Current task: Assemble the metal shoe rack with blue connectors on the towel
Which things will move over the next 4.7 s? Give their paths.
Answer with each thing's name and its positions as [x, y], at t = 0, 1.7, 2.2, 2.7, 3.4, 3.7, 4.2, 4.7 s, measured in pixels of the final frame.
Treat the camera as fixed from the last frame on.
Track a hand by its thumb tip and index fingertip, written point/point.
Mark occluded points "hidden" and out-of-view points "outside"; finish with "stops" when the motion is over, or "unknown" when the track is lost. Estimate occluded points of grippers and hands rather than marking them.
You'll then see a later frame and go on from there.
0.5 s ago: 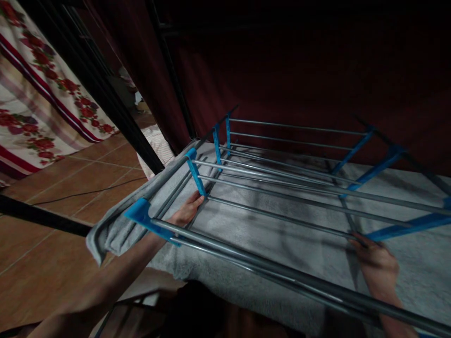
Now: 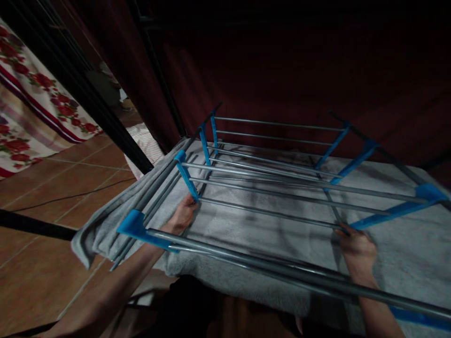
right hand: [338, 229]/[340, 226] [351, 235]/[346, 232] [344, 232]/[345, 229] [329, 231]/[333, 221] [230, 208]/[226, 209] stops

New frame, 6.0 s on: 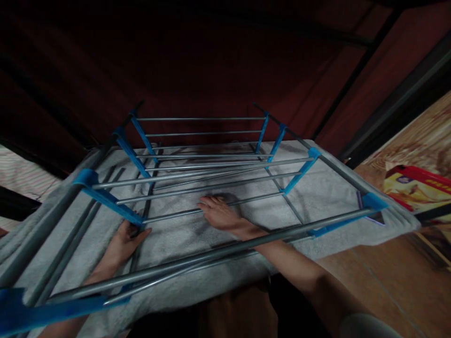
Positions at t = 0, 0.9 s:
metal shoe rack with blue connectors: [218, 180] [231, 193]
left hand: [149, 228]/[142, 219] outside/[58, 323]
right hand: [206, 215]/[198, 209] [285, 271]/[274, 261]

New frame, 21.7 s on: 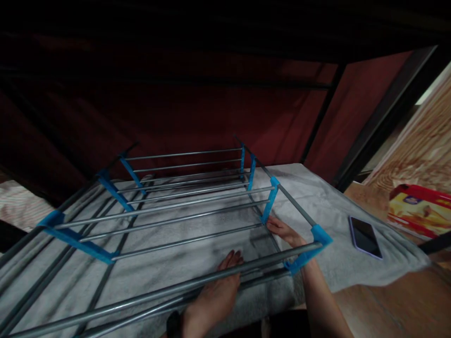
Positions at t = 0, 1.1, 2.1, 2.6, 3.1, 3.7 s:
left hand: [228, 282]/[243, 263] [258, 226]/[262, 224] [257, 224]/[261, 226] [257, 225]/[262, 226] [256, 225]/[259, 225] [227, 232]/[232, 227]

